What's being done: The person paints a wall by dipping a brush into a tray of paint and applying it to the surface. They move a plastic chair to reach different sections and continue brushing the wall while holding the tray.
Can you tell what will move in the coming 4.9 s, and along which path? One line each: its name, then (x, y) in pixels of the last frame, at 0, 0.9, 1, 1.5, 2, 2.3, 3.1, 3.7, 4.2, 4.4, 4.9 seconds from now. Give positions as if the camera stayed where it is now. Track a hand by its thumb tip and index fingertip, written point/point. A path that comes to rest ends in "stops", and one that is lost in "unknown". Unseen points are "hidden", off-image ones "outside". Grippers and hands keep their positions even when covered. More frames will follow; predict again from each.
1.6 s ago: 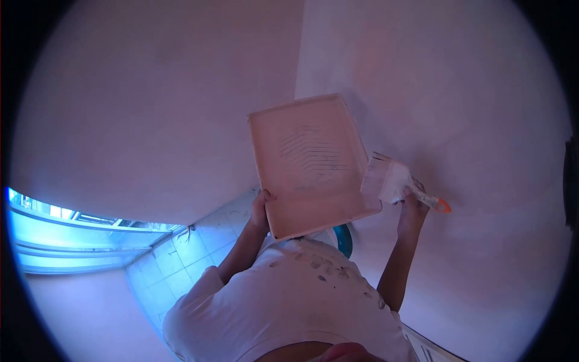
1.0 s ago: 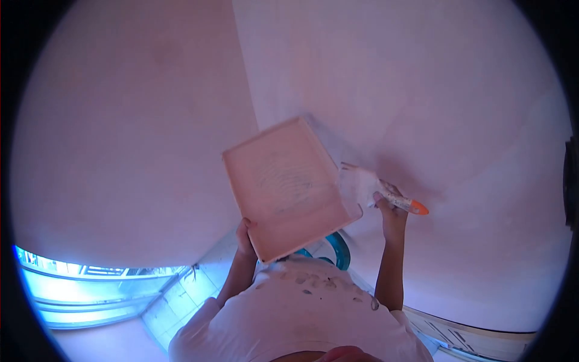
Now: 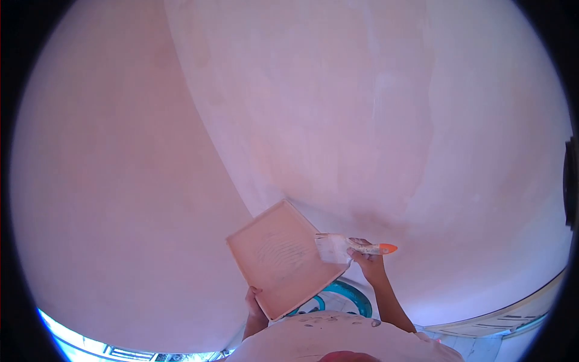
paint tray: (285, 258) (264, 255) (263, 257) (265, 258) (267, 259) (265, 257) (266, 260) (263, 258) (261, 245) (266, 249) (264, 253)
paintbrush with orange-tipped handle: (348, 248) (343, 246) (337, 251) (341, 250) (344, 248) (339, 246) (383, 224) (371, 255) (372, 256) (373, 254) (370, 248)
left hand: (258, 289)/(266, 274) (230, 292)/(243, 277) (231, 290)/(243, 274) (233, 291)/(241, 276) (235, 291)/(244, 277) (235, 289)/(244, 276) (237, 291)/(247, 278) (230, 286)/(242, 274) (229, 260)/(241, 254) (233, 260)/(244, 254) (233, 262)/(245, 259)
right hand: (349, 251)/(349, 242) (342, 251)/(342, 243) (338, 251)/(338, 242) (341, 250)/(340, 244) (344, 247)/(342, 242) (335, 246)/(336, 239) (377, 232)/(381, 218) (364, 255)/(371, 249) (372, 255)/(375, 254) (372, 255)/(377, 254) (367, 246)/(371, 247)

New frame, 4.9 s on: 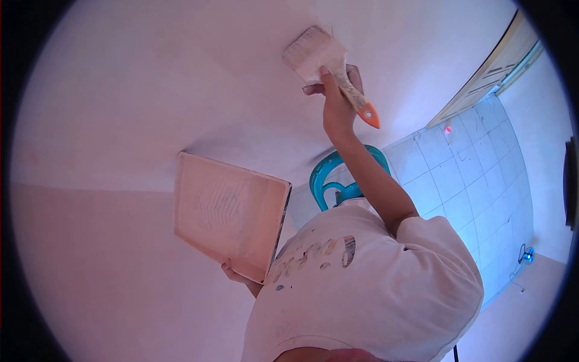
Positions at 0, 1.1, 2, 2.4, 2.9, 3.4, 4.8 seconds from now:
paint tray: (230, 214) (236, 220) (237, 221) (238, 224) (240, 224) (242, 226) (246, 222)
paintbrush with orange-tipped handle: (329, 70) (348, 65) (357, 37) outside (357, 111) (347, 97) (350, 112)
left hand: (221, 261)/(225, 241) (232, 268)/(232, 252) (234, 273)/(232, 255) (239, 275)/(238, 257) (240, 278)/(238, 264) (240, 280)/(237, 260) (247, 281)/(242, 260)
right hand: (323, 69)/(328, 69) (344, 61)/(346, 64) (353, 42)/(360, 49) outside/(353, 3) (352, 99)/(353, 102) (346, 100)/(349, 102) (344, 103)/(344, 103)

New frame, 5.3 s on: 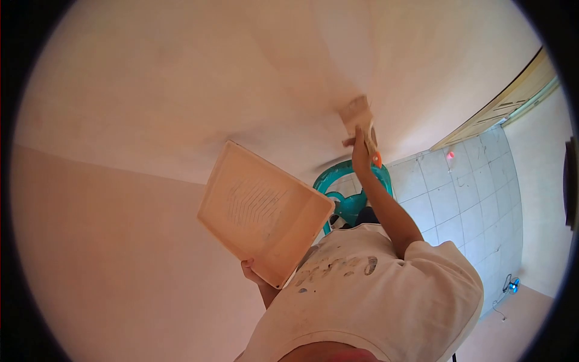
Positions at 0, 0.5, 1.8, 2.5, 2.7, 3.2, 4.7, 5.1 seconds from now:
paint tray: (263, 212) (260, 211) (255, 210) (250, 223) (250, 224) (249, 229) (359, 252) (379, 240)
paintbrush with orange-tipped handle: (362, 125) (365, 118) (365, 129) (395, 126) (385, 133) (381, 144) (386, 218) (398, 212)
left hand: (249, 261)/(250, 246) (245, 257)/(248, 253) (238, 259)/(241, 250) (234, 265)/(235, 249) (237, 265)/(238, 248) (243, 268)/(244, 252) (347, 271)/(344, 260) (368, 265)/(369, 254)
right hand: (359, 126)/(357, 126) (364, 122)/(361, 121) (364, 132)/(363, 131) (396, 130)/(392, 127) (390, 135)/(387, 130) (387, 144)/(384, 140) (386, 221)/(382, 213) (399, 213)/(395, 204)

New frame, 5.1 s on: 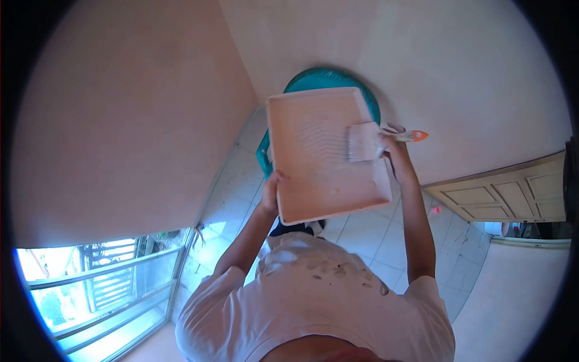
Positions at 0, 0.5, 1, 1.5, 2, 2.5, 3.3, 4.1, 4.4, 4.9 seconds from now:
paint tray: (326, 154) (349, 187) (348, 186) (347, 182) (337, 172) (338, 169) (346, 194) (339, 179) (330, 176) (331, 172)
paintbrush with orange-tipped handle: (379, 140) (385, 205) (366, 213) (368, 210) (366, 198) (370, 192) (374, 215) (370, 204) (369, 199) (379, 186)
teal plastic chair: (317, 83) (317, 83) (316, 122) (268, 123) (233, 140) (230, 150) (237, 158) (233, 161) stops
left hand: (282, 176)/(296, 169) (312, 152)/(318, 155) (312, 82)/(303, 80) (223, 97)/(220, 102) (172, 145)/(174, 151) (162, 161)/(166, 163) (177, 159)/(180, 162) (240, 189)/(237, 185) (283, 157)/(300, 167) (290, 161)/(306, 165)
right hand: (381, 135)/(382, 130) (387, 199)/(381, 195) (373, 205)/(370, 207) (374, 204)/(369, 201) (370, 191)/(369, 186) (375, 187)/(372, 181) (377, 209)/(374, 204) (373, 201)/(369, 193) (371, 194)/(371, 186) (389, 188)/(396, 180)

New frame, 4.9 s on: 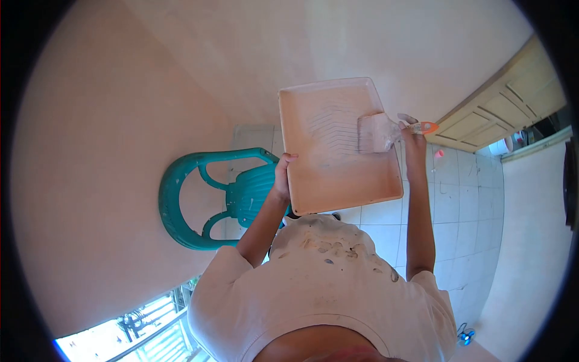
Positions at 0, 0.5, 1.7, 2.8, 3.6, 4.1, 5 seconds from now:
paint tray: (338, 146) (361, 170) (371, 138) (321, 107) (320, 99) (325, 86) (312, 85)
paintbrush with orange-tipped handle: (390, 131) (345, 172) (368, 131) (403, 127) (396, 116) (434, 15) (407, 17)
left hand: (293, 156)/(310, 152) (313, 178)/(331, 172) (337, 165)/(346, 149) (292, 132)/(303, 115) (292, 121)/(300, 107) (299, 107)/(302, 92) (287, 107)/(291, 95)
right hand: (400, 126)/(400, 118) (352, 158)/(352, 155) (372, 134)/(366, 127) (420, 127)/(415, 126) (416, 117)/(407, 117) (433, 18)/(431, 16) (405, 21)/(402, 19)

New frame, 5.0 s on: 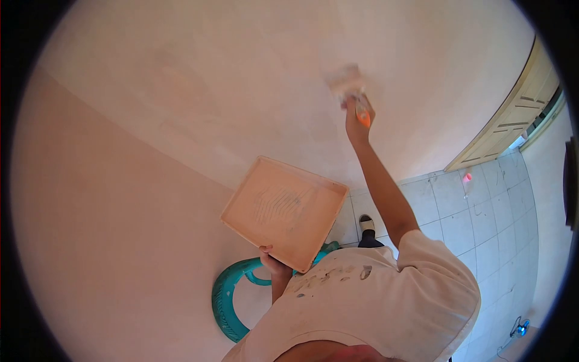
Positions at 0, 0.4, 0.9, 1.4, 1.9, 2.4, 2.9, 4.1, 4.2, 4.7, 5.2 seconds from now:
paint tray: (286, 213) (284, 212) (280, 210) (277, 210) (275, 208) (272, 210) (271, 208) (271, 210) (270, 212) (270, 212) (278, 207)
paintbrush with orange-tipped handle: (351, 91) (353, 82) (357, 134) (361, 106) (363, 102) (360, 137) (355, 138) (342, 119) (342, 131) (342, 123) (342, 152)
left hand: (268, 247)/(272, 227) (267, 246)/(271, 226) (266, 242)/(270, 223) (265, 243)/(265, 223) (264, 240)/(263, 222) (262, 241)/(261, 223) (258, 243)/(257, 226) (257, 243)/(258, 226) (256, 249)/(257, 232) (257, 245)/(257, 230) (261, 241)/(265, 227)
right hand: (350, 99)/(347, 96) (350, 87)/(347, 85) (355, 131)/(352, 130) (361, 116)/(359, 115) (361, 110)/(359, 107) (358, 139)/(358, 137) (354, 144)/(354, 139) (342, 128)/(343, 123) (342, 140)/(342, 136) (342, 127)/(341, 124) (349, 149)/(345, 149)

